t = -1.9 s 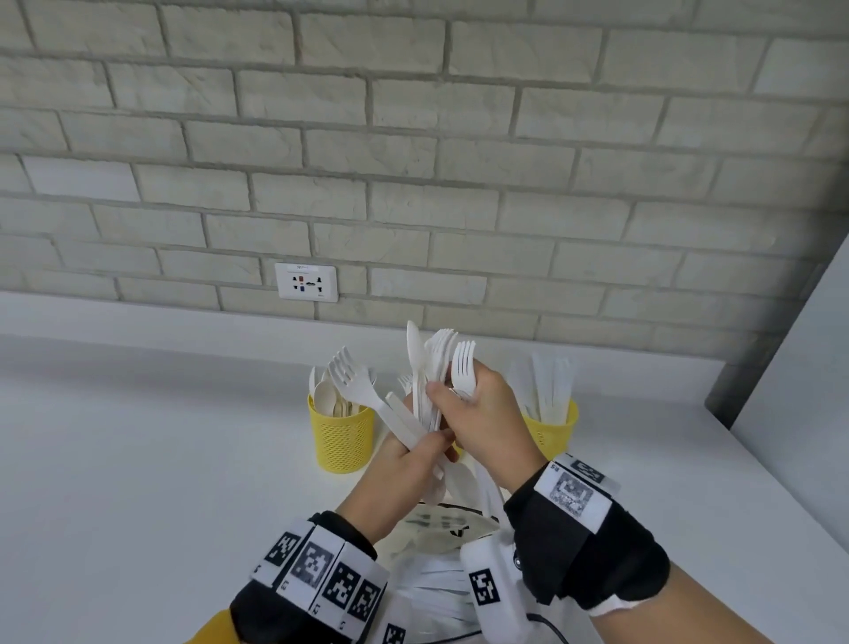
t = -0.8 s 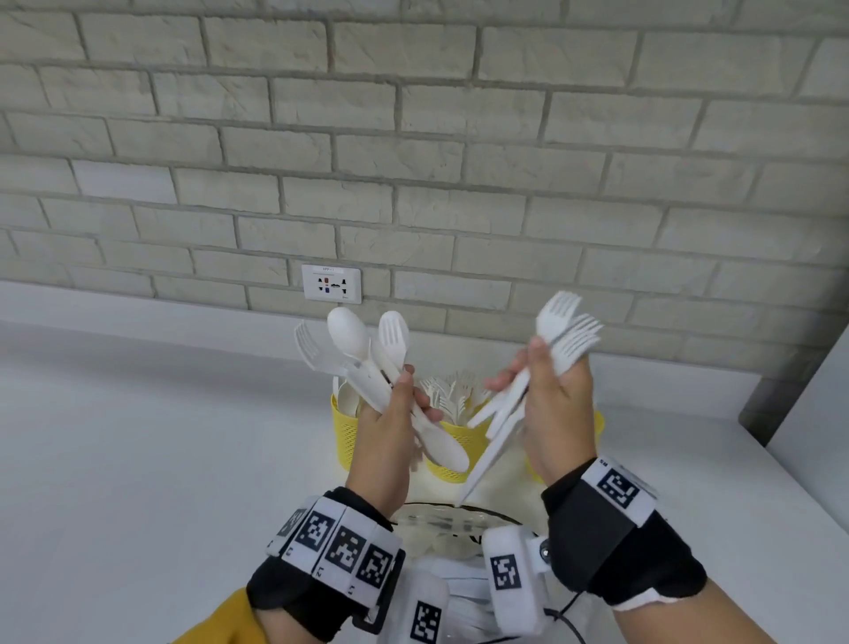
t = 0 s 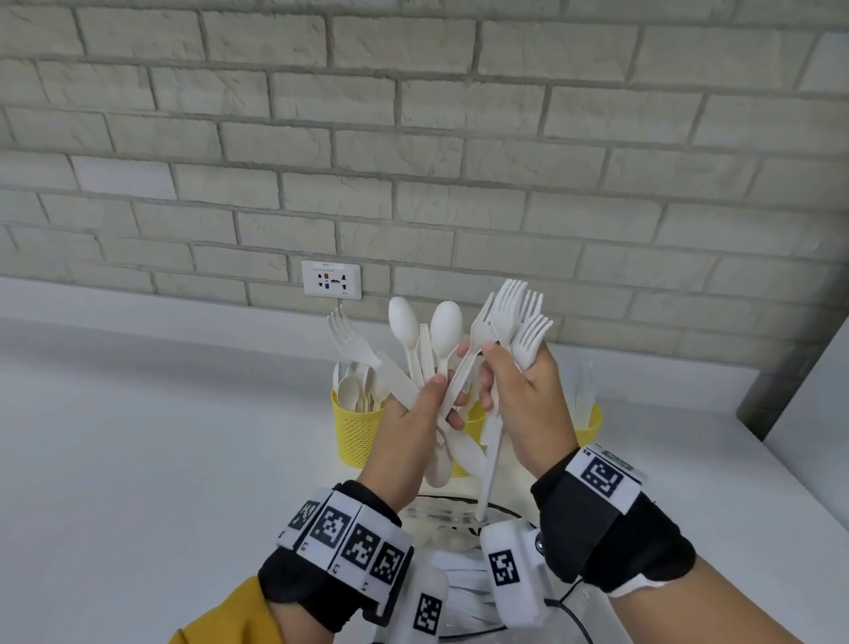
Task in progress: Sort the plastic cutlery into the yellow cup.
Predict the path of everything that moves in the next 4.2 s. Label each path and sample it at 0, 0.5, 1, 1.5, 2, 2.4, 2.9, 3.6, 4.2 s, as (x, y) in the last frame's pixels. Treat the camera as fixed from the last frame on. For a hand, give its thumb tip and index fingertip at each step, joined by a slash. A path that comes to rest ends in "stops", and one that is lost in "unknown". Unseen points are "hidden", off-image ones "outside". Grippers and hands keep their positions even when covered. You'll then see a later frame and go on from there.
bunch of white plastic forks: (508, 359) (509, 318) (566, 256) (481, 352) (469, 397) hidden hidden hidden hidden
bunch of white plastic spoons: (422, 378) (421, 367) (386, 360) (366, 351) (368, 370) (363, 363) (364, 377) (431, 384) hidden
left hand: (441, 373)/(470, 380) (438, 382)/(448, 410) (395, 369)/(400, 391) (381, 339)/(391, 368) (374, 346)/(385, 351) (375, 339)/(376, 336) (313, 338)/(337, 349) (453, 374)/(474, 416) unknown
right hand: (485, 340)/(472, 343) (455, 319)/(469, 318) (529, 231)/(537, 242) (453, 346)/(460, 348) (481, 365)/(476, 372) (416, 390)/(405, 402) (454, 387)/(437, 392) (457, 383)/(453, 376) unknown

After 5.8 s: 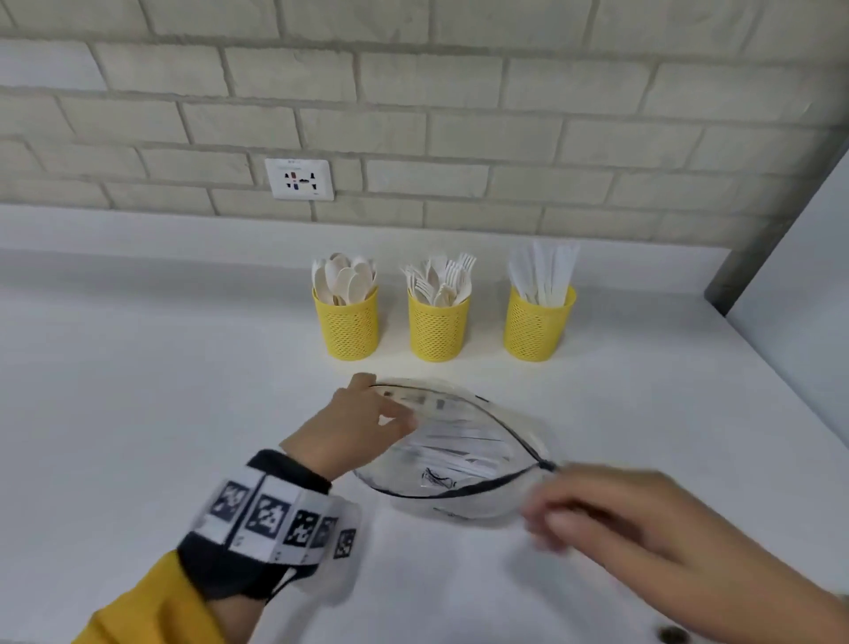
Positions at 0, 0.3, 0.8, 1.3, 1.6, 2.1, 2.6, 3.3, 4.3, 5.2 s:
clear plastic zip bag: hidden (455, 443) (460, 432) (450, 422) (445, 426) (441, 434) (417, 378) (419, 364) stops
bunch of mixed white plastic cutlery: hidden (439, 450) (448, 446) (439, 429) (435, 436) (433, 414) (530, 313) (476, 327) (457, 347) (454, 330)

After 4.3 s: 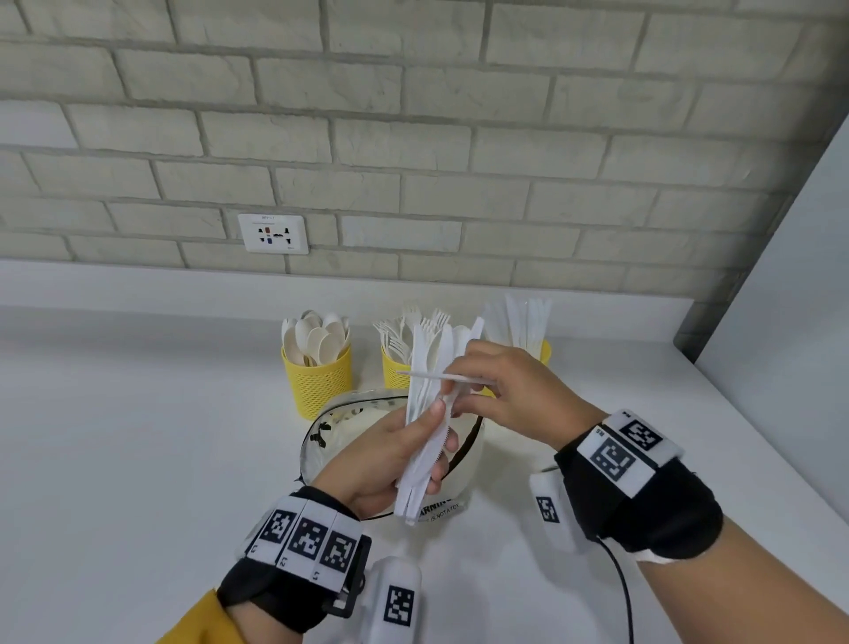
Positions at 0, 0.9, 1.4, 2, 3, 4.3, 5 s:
bunch of mixed white plastic cutlery: (430, 418) (426, 400) (424, 404) (431, 404) (436, 392) (427, 375) (426, 365)
bunch of white plastic knives: hidden (483, 388) (473, 395) (479, 391) (492, 387) (544, 259) (514, 317)
left hand: (448, 397)/(462, 413) (450, 393)/(464, 383) (447, 401)/(452, 367) (463, 429)/(471, 364) (463, 380)/(475, 374) (449, 367)/(456, 363) (448, 361)/(455, 356)
right hand: (446, 401)/(438, 390) (442, 371)/(449, 392) (441, 385)/(432, 387) (427, 371)/(439, 393) (459, 355)/(461, 365) (528, 260)/(529, 264) (497, 293)/(512, 283)

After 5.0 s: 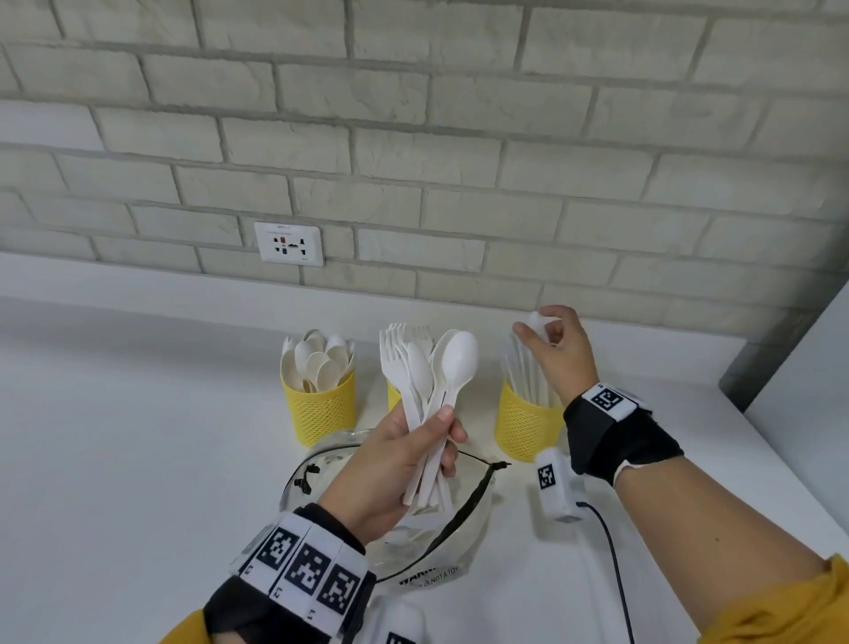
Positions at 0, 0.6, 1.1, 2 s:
bunch of mixed white plastic cutlery: (427, 412) (428, 375) (431, 424) (426, 429)
bunch of white plastic knives: (536, 352) (534, 374) stops
left hand: (453, 410)/(463, 402) (439, 432)/(436, 374) (437, 388)/(475, 389) (439, 385)/(465, 404)
right hand: (519, 324)/(537, 314) (406, 371)/(423, 371) (426, 363)/(400, 360) (434, 367)/(408, 353)

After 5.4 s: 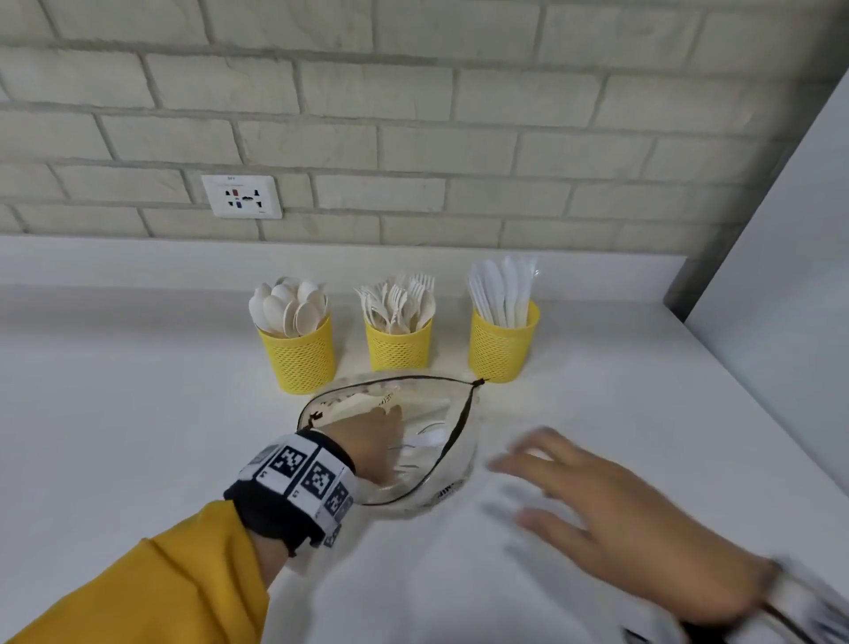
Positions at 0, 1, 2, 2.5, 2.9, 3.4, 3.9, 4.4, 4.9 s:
clear plastic zip bag: (395, 441) (423, 449) (397, 448) stops
small bunch of white plastic cutlery: (422, 445) (434, 439) (341, 358) (367, 353) (396, 353) (390, 336) (429, 379) (387, 372) (385, 358)
pair of white plastic knives: hidden hidden hidden hidden hidden (433, 367) (481, 255) (549, 238) (495, 340)
left hand: (400, 475)/(399, 410) (417, 465)/(424, 436) (369, 318)/(365, 340) (397, 329)/(412, 339) (417, 329)/(432, 333) (416, 326)/(421, 327) (457, 392)/(476, 368) (415, 377)/(425, 336) (412, 370)/(376, 289)
right hand: (508, 528)/(468, 478) (480, 459)/(480, 433) (438, 393)/(444, 402) (379, 393)/(398, 389) (400, 363)/(415, 378) (424, 340)/(419, 363) (444, 278)/(443, 297) (521, 261)/(517, 268) (489, 360)/(497, 376)

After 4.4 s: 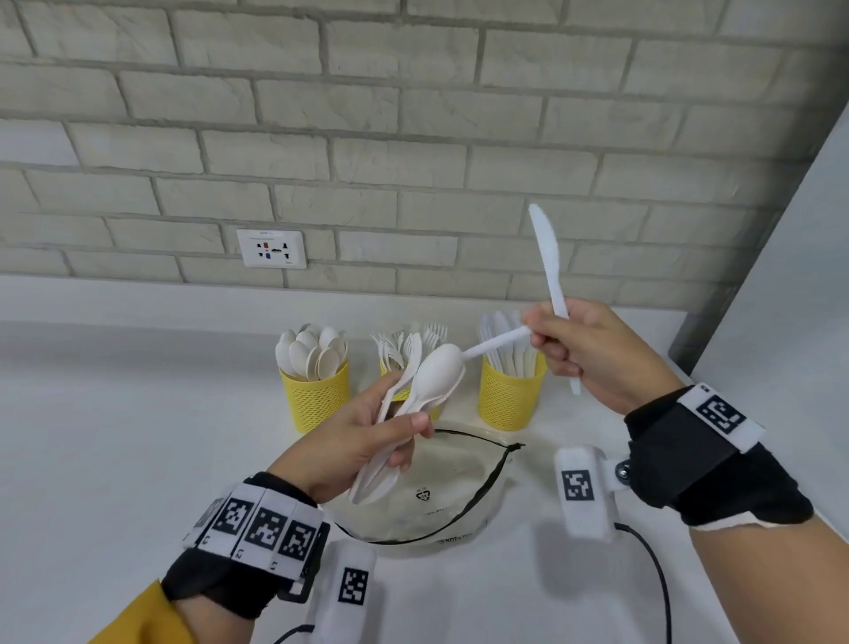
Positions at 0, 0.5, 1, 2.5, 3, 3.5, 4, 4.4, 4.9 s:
small bunch of white plastic cutlery: (405, 418) (402, 404) (400, 407) (394, 390) (407, 360) (416, 361) (421, 383) (337, 367) (302, 353)
pair of white plastic knives: (554, 299) (505, 390) (532, 313) hidden hidden hidden hidden hidden hidden
small bunch of white plastic forks: hidden hidden hidden (472, 320) (484, 318) (475, 312) (477, 327) (507, 272) (444, 320)
left hand: (432, 423)/(440, 385) (427, 416)/(396, 340) (414, 381)/(426, 385) (418, 386)/(409, 369) (449, 381)/(429, 352) (427, 383)/(426, 388) (443, 375)/(447, 391) (354, 355)/(368, 357) (318, 347)/(330, 337)
right hand: (530, 318)/(525, 325) (500, 409)/(508, 425) (515, 316)/(512, 307) (435, 333)/(432, 327) (474, 300)/(463, 310) (429, 340)/(444, 333) (449, 317)/(440, 321) (485, 251)/(488, 253) (410, 296)/(430, 284)

